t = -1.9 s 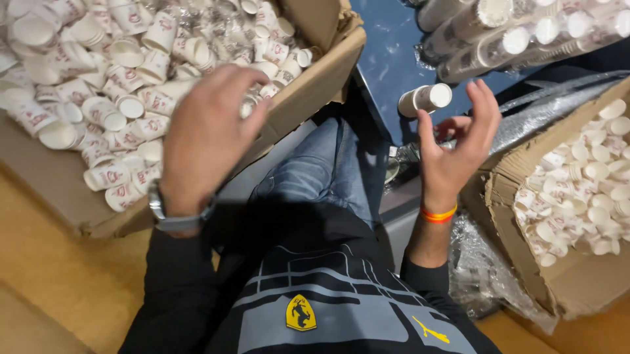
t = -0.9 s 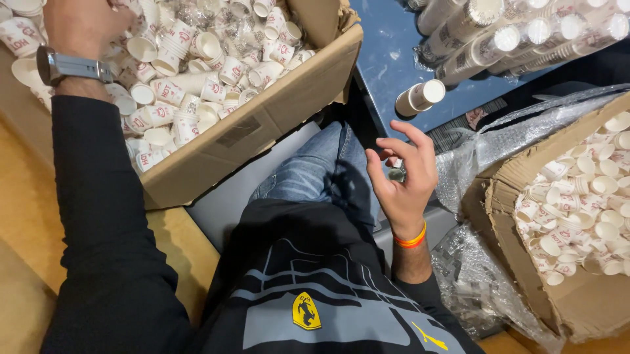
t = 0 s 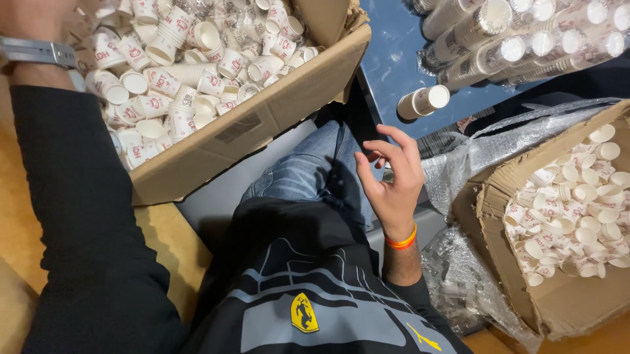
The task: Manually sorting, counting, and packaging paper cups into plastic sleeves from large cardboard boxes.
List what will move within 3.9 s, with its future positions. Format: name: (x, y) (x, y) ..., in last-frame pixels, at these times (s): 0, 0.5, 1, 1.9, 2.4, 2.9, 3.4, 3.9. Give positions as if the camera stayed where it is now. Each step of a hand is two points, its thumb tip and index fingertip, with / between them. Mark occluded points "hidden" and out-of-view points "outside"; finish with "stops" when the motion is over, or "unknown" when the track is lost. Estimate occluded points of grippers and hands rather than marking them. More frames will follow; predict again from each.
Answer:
white paper cup: hidden hidden hidden (305, 123) (459, 114) hidden hidden hidden
white paper cup: hidden hidden hidden (314, 95) (360, 116) (385, 141) (428, 112) hidden
white paper cup: hidden hidden hidden hidden hidden (358, 138) (359, 130) (435, 113)
right hand: (361, 154)/(370, 144) (354, 153)/(363, 143) (346, 154)/(354, 145) (301, 147)/(325, 124) (444, 129)/(473, 128) (390, 148)/(415, 128) (404, 124)/(437, 106) (414, 121)/(439, 118)

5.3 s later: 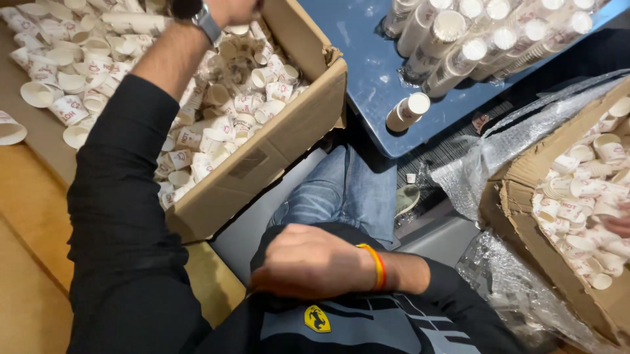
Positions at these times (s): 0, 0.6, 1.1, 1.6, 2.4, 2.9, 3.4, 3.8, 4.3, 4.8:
white paper cup: hidden hidden hidden hidden (357, 118) (435, 109) (425, 107) hidden hidden hidden
white paper cup: hidden hidden hidden hidden (355, 84) (360, 81) (381, 108) (383, 116) (424, 109) hidden
white paper cup: hidden hidden hidden hidden (338, 117) (343, 106) (354, 119) (352, 131) (356, 122) (372, 133)
left hand: (253, 27)/(252, 20) (221, 41)/(219, 30) (235, 40)/(243, 21) (245, 76)/(241, 69) (343, 106)/(358, 88) (357, 109)/(365, 96) (365, 120)/(374, 118) (366, 131)/(379, 125) (363, 122)/(372, 122) (364, 134)/(374, 139)
right hand: (270, 288)/(256, 281) (313, 219)/(310, 211) (324, 206)/(318, 194) (323, 205)/(320, 194) (367, 144)/(391, 110) (426, 124)/(443, 104) (416, 118)/(431, 92) (380, 139)/(398, 118) (418, 123)/(427, 93) (374, 148)/(392, 120)

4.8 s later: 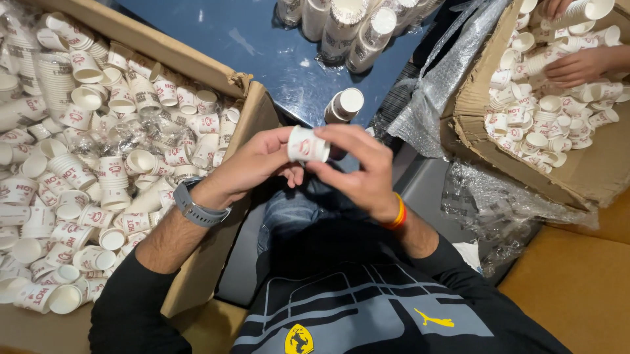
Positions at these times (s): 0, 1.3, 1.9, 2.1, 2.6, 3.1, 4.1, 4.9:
stack of paper cups: (344, 106) (344, 106) (344, 106) (344, 106) (344, 106) (342, 90) (344, 85) (354, 86)
white paper cup: hidden (175, 89) (279, 101) (344, 89) (370, 89) (355, 76) hidden hidden
left hand: (301, 148)/(313, 147) (178, 101)/(160, 78) (265, 112)/(271, 83) (342, 102)/(326, 83) (370, 103)/(349, 86) (363, 88)/(333, 76) (357, 99)/(345, 63) (364, 109)/(356, 82)
right hand: (315, 162)/(322, 130) (385, 130)/(413, 108) (371, 145)/(397, 118) (395, 146)/(426, 121) (383, 133)/(408, 99) (336, 102)/(357, 70) (395, 244)/(403, 231) (457, 211)/(484, 209)

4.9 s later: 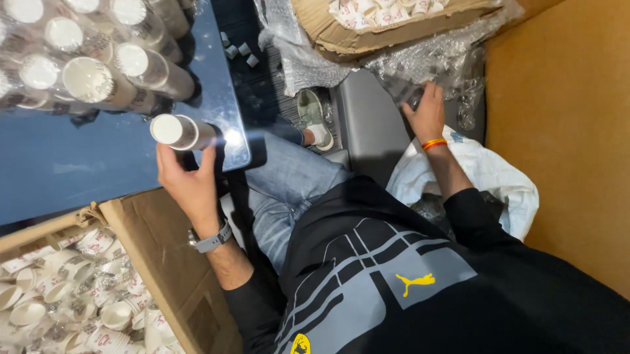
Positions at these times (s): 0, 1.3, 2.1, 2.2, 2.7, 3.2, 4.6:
stack of paper cups: (183, 133) (196, 152) (196, 152) (196, 152) (196, 152) (216, 166) (225, 233)
clear plastic sleeve: (408, 90) (316, 205) (313, 199) (301, 184) (224, 147) (229, 156) (240, 213)
left hand: (213, 140)/(179, 130) (312, 246)/(325, 230) (192, 210)/(192, 202) (184, 193)/(183, 187) (189, 160)/(190, 157) (206, 166)/(202, 166) (271, 213)/(242, 186)
right hand: (402, 106)/(422, 84) (310, 211)/(307, 203) (239, 168)/(233, 168) (228, 152)/(222, 152) (225, 132)/(221, 130) (236, 142)/(230, 136) (252, 220)/(245, 213)

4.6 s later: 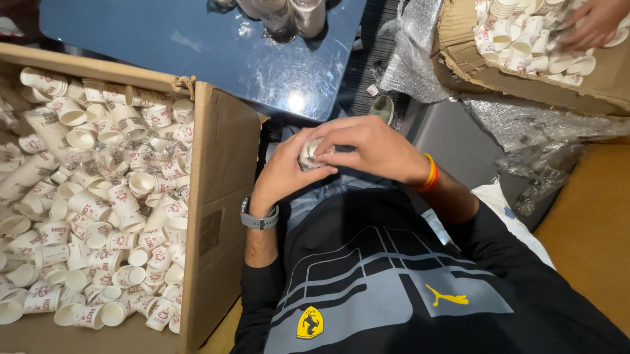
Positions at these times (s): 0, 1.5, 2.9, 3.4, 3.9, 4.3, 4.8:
stack of paper cups: (313, 154) (297, 137) (298, 159) (294, 148) outside outside outside
clear plastic sleeve: (313, 154) (308, 134) (309, 157) (303, 147) outside outside outside
left hand: (334, 171)/(324, 134) (316, 152)/(295, 107) (319, 155)/(298, 112) (275, 113)/(309, 113) (301, 122)/(284, 93) (309, 126)/(290, 96) (308, 128)/(290, 100)
right hand: (324, 164)/(322, 155) (330, 126)/(324, 125) (327, 145)/(313, 124) (309, 153)/(296, 111) (336, 21)/(356, 0) (334, 22)/outside (372, 43)/outside

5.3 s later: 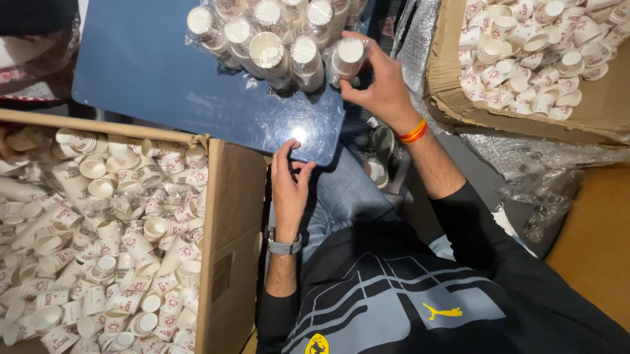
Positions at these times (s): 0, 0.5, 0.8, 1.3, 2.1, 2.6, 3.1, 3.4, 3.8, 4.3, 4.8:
stack of paper cups: (346, 61) (340, 49) (345, 48) (350, 44) (337, 122) (246, 120) (133, 64) (145, 29) (137, 22) (158, 35) hidden
clear plastic sleeve: (346, 61) (340, 49) (345, 48) (350, 44) (337, 122) (246, 120) (133, 64) (145, 29) (137, 22) (158, 35) hidden
left hand: (312, 163)/(295, 140) (316, 164)/(298, 141) (316, 165)/(298, 142) (316, 165)/(297, 141) (319, 168)/(297, 145) (267, 128)/(239, 118) (163, 71)/(133, 77) (144, 72)/(144, 39) (143, 62)/(131, 33) (126, 43)/(134, 22) (103, 45)/(115, 40)
right hand: (342, 82)/(349, 34) (338, 81)/(343, 35) (337, 87)/(353, 28) (336, 79)/(353, 35) (333, 136)/(336, 100) (287, 156)/(285, 126) (362, 178)/(362, 165) (396, 160)/(399, 146) (428, 181)/(433, 169) (422, 189)/(426, 177) (419, 191)/(422, 178)

